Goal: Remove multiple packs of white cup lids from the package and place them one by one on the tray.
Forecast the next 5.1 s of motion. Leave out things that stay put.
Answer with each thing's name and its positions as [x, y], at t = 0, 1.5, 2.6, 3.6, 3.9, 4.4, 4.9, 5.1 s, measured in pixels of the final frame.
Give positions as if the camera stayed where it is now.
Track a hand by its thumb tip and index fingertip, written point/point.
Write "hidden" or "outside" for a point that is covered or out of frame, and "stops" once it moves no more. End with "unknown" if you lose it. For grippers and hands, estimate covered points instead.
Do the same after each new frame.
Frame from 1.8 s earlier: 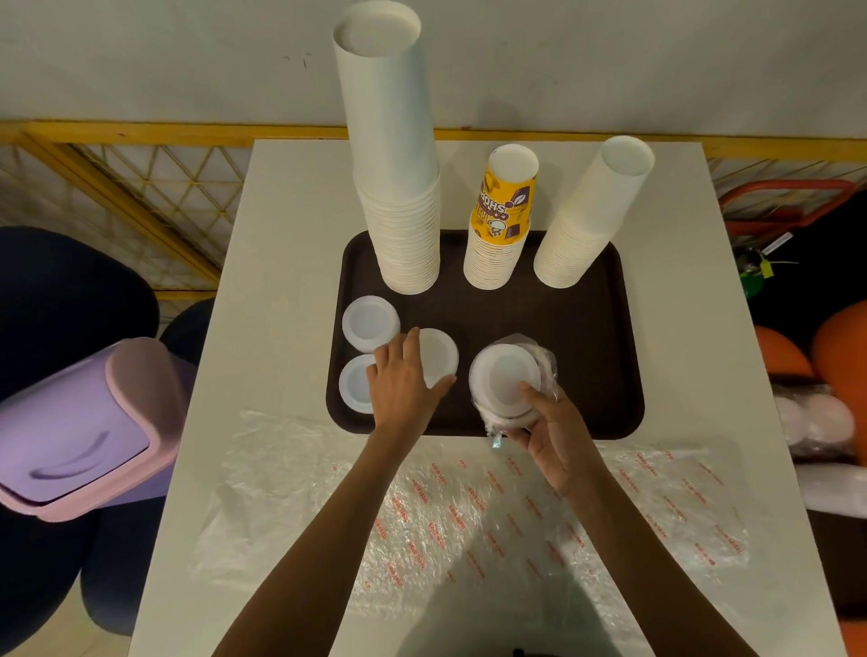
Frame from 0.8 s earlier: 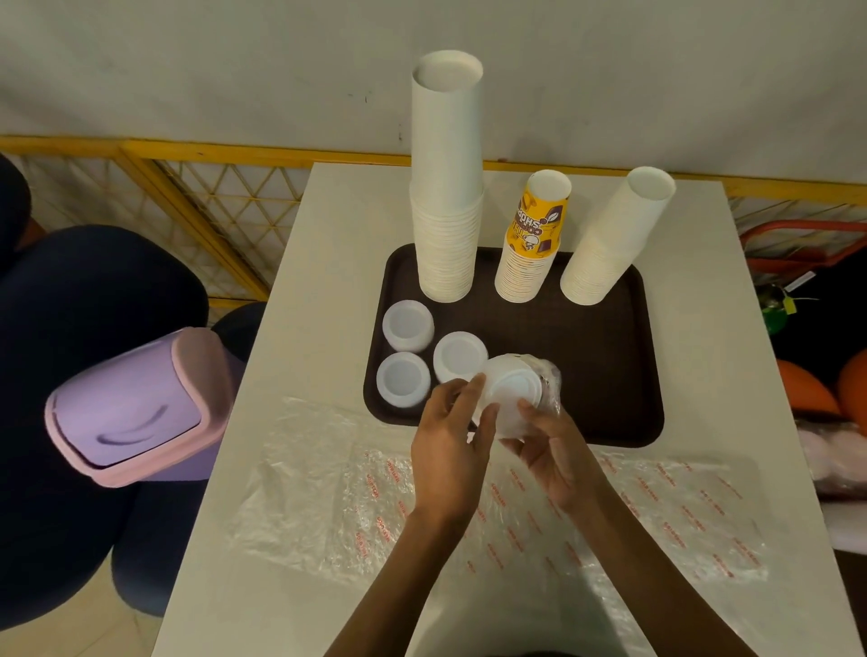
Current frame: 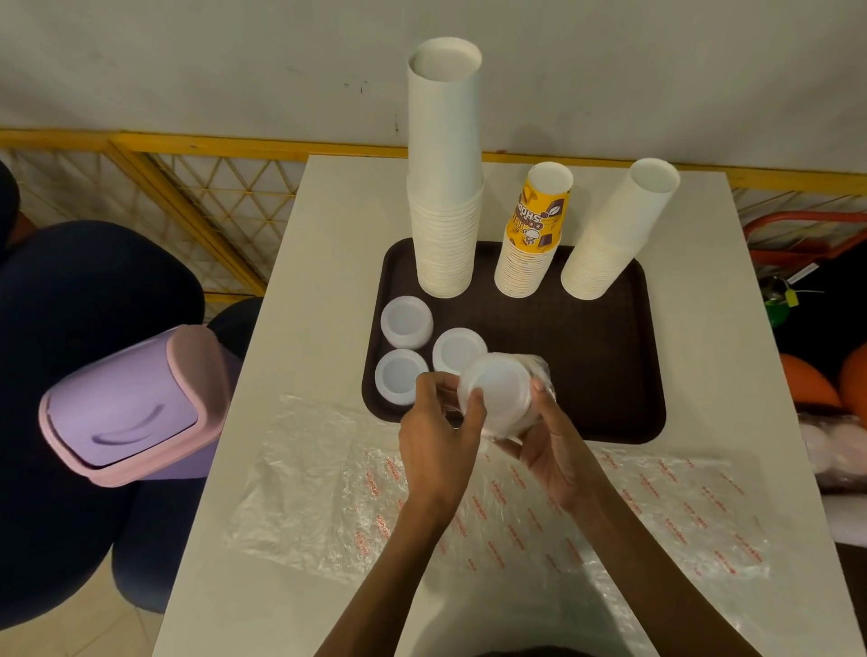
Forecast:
small stack of white cup lids: [494, 390] [401, 372] stops
small stack of white cup lids: hidden [501, 387] [497, 392] [406, 316] stops
clear plastic lid bag: [526, 393] [517, 391] [531, 388] [513, 384] [512, 382] [505, 382] [515, 383] [535, 393]
left hand: [485, 383]/[457, 380] [383, 363]/[365, 361] [485, 387]/[469, 372] [389, 306]/[377, 308] [388, 308]/[378, 309] [431, 310]/[429, 307] [507, 405]/[504, 391] [513, 429]/[543, 423]
right hand: [526, 385]/[506, 370] [505, 389]/[514, 371] [532, 361]/[516, 359] [531, 360]/[516, 363] [529, 360]/[514, 363] [516, 360]/[505, 360] [533, 373]/[490, 372] [524, 379]/[490, 385]

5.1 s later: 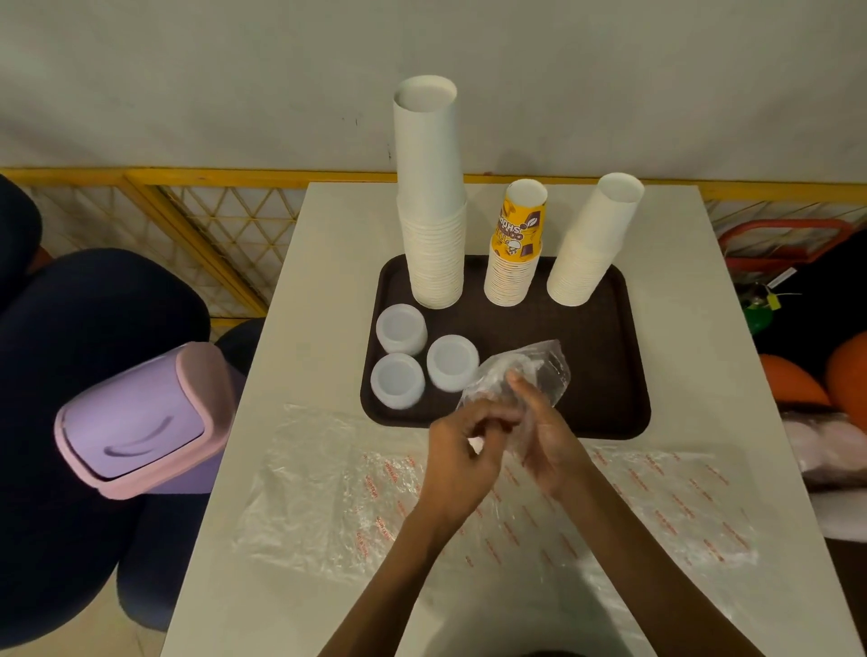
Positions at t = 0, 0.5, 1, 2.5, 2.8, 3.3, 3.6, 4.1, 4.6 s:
clear plastic lid bag: [518, 385] [525, 399] [534, 404] [581, 434] [589, 445] [589, 482] [610, 474] [628, 458] [607, 446]
left hand: [498, 418]/[524, 410] [490, 405]/[488, 407] [506, 394]/[482, 388] [457, 393]/[469, 406] [495, 420]/[513, 433] [522, 420]/[532, 435] [553, 412]/[578, 430] [569, 451]/[574, 459] [521, 442]/[528, 461]
right hand: [507, 372]/[478, 382] [523, 381]/[501, 386] [537, 402]/[525, 394] [697, 408]/[666, 413] [689, 412]/[668, 412] [656, 399]/[656, 359] [601, 392]/[602, 404] [664, 375]/[656, 376] [656, 385]/[651, 388]

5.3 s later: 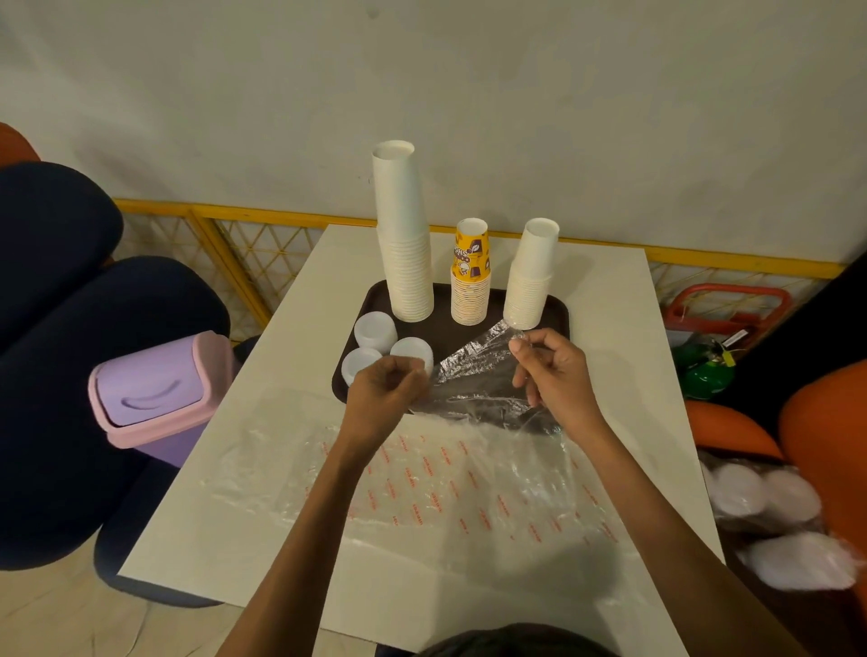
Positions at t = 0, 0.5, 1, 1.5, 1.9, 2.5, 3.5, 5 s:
clear plastic lid bag: [481, 382] [476, 377] [447, 378] [456, 387] [445, 399] [440, 399] [383, 409] [396, 479]
left hand: [423, 367]/[429, 370] [414, 325]/[431, 331] [378, 356]/[404, 350] [365, 367]/[369, 373] [351, 383]/[355, 394] [355, 419]/[364, 415] [288, 404]/[297, 403] [328, 441]/[330, 462]
right hand: [512, 343]/[511, 347] [555, 334]/[531, 350] [518, 382]/[495, 398] [545, 368]/[532, 377] [514, 401]/[512, 403] [500, 435]/[521, 372] [480, 408]/[468, 405] [477, 461]/[467, 473]

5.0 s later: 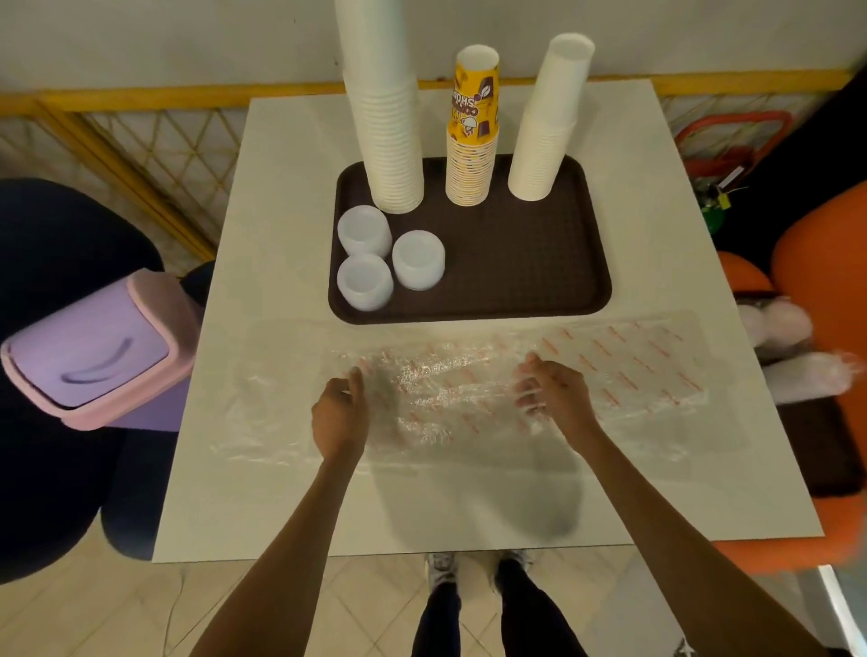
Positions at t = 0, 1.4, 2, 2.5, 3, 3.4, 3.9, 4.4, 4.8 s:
clear plastic lid bag: [440, 393] [462, 388] [489, 396] [490, 391] [488, 387] [488, 382] [487, 379] [453, 384] [420, 382]
left hand: [351, 369]/[356, 391] [442, 393]/[408, 349] [479, 376]/[450, 342] [463, 371]/[450, 338] [461, 362]/[447, 333] [501, 378]/[505, 341] [493, 356]/[491, 358] [414, 363]/[407, 348] [401, 364]/[391, 343]
right hand: [529, 356]/[517, 370] [509, 407]/[518, 399] [520, 425]/[517, 417] [517, 408]/[509, 414] [513, 387]/[506, 372] [495, 362]/[506, 322] [505, 362]/[505, 332] [485, 370]/[476, 355] [427, 362]/[425, 347]

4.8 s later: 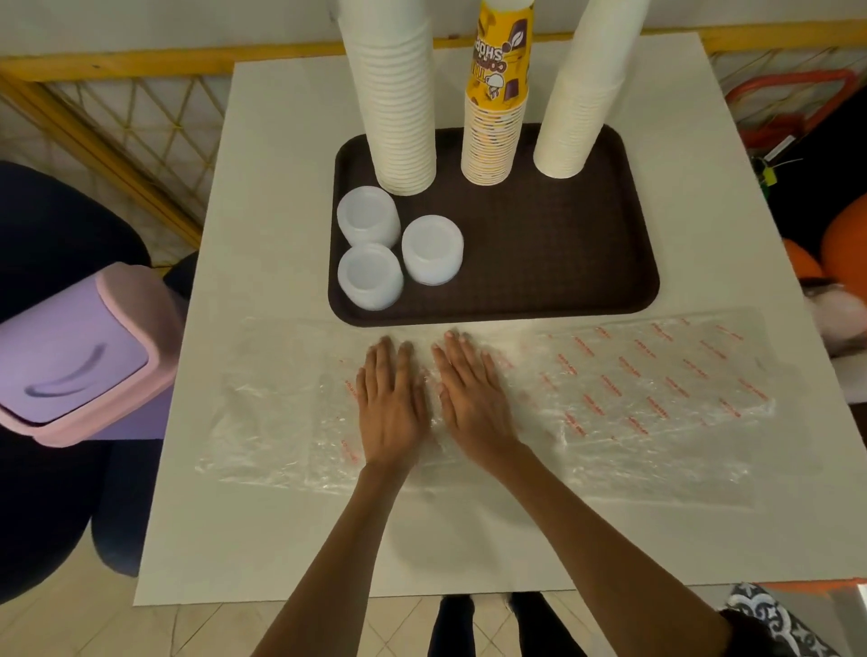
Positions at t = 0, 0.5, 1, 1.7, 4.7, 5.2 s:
clear plastic lid bag: [436, 397] [455, 396] [467, 396] [512, 399] stops
wrapped pack of white cup lids: [851, 375] [851, 375] [851, 375] [851, 375] [582, 237] [550, 230]
left hand: [414, 374]/[401, 347] [431, 375]/[400, 343] [435, 379]/[404, 351] [634, 347]/[625, 325] [594, 187]/[567, 193] [556, 202]/[519, 152]
right hand: [443, 372]/[440, 351] [480, 376]/[495, 337] [506, 361]/[519, 335] [689, 327]/[670, 330] unknown

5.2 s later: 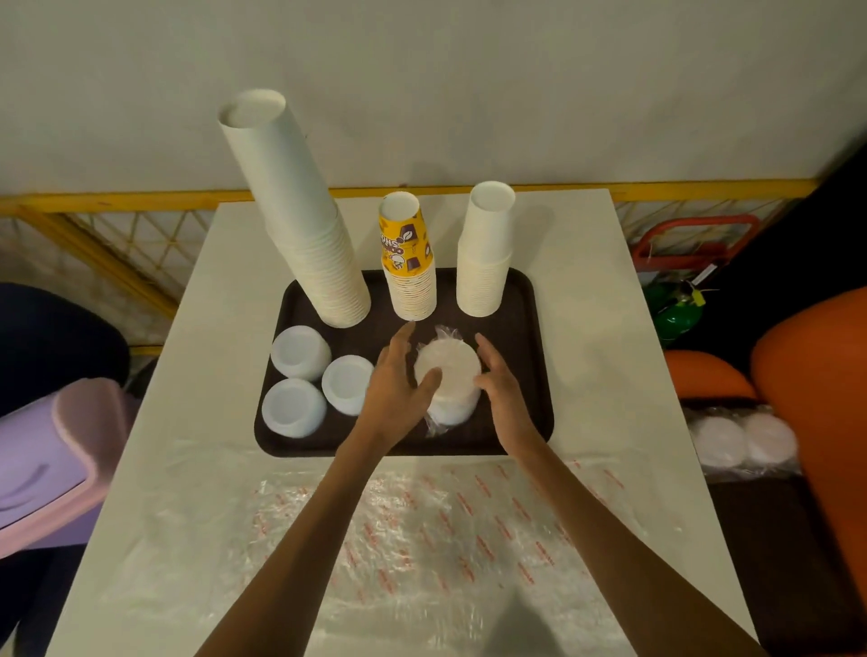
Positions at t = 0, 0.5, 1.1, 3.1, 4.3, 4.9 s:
left hand: [440, 364]/[413, 318] [454, 341]/[459, 334] [438, 352]/[448, 344] [393, 359]/[417, 358] [453, 364]/[423, 356] [460, 360]/[442, 370]
right hand: [463, 372]/[472, 331] [408, 384]/[449, 338] [415, 390]/[449, 339] [499, 373]/[489, 372] [486, 379]/[477, 365] [436, 394]/[486, 358]

